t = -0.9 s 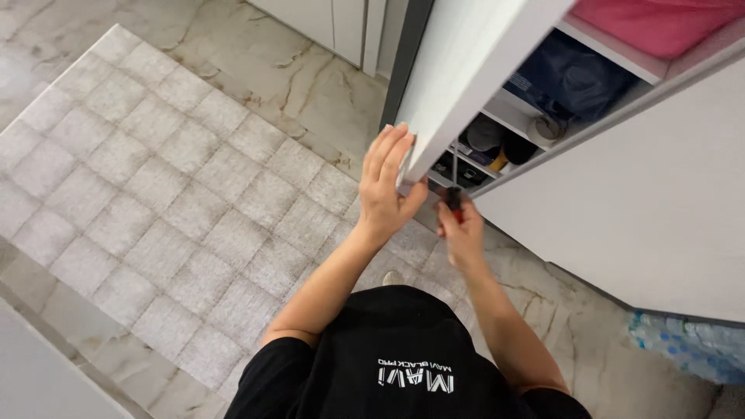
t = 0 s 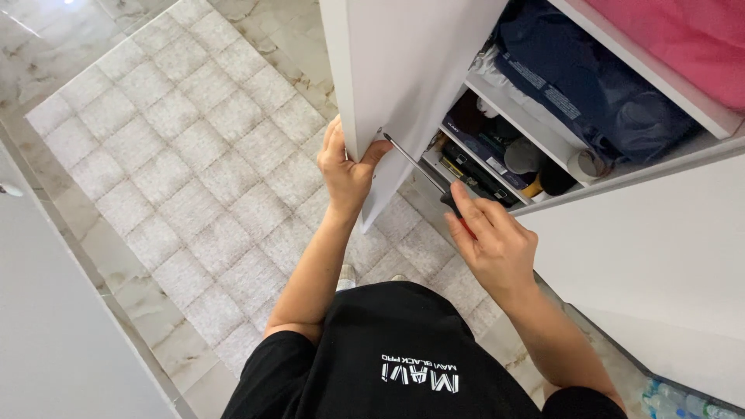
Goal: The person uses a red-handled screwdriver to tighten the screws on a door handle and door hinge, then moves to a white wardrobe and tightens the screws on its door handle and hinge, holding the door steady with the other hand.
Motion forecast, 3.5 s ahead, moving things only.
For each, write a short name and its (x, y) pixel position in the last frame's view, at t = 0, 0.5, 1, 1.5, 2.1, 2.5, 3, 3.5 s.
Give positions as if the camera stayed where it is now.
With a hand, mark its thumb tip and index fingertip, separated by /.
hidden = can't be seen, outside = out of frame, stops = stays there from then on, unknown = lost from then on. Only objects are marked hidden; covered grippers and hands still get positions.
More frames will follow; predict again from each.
red-handled screwdriver: (443, 193) (440, 185) (446, 169) (439, 159) (419, 152) (419, 159) (464, 252) (533, 295)
white wardrobe door: (405, 76) (397, 72) (401, 56) (398, 40) (387, 17) (386, 30) (513, 105) (590, 134)
left hand: (396, 146)/(364, 117) (391, 141)/(362, 119) (390, 135)/(362, 118) (379, 121)/(350, 105) (368, 108)/(343, 99) (360, 117)/(343, 110) (407, 171)/(423, 156) (614, 217)/(628, 215)
right hand: (451, 209)/(452, 185) (450, 201)/(448, 177) (455, 184)/(457, 159) (466, 182)/(454, 163) (431, 171)/(424, 156) (430, 186)/(425, 162) (451, 255)/(448, 256) (514, 290)/(514, 290)

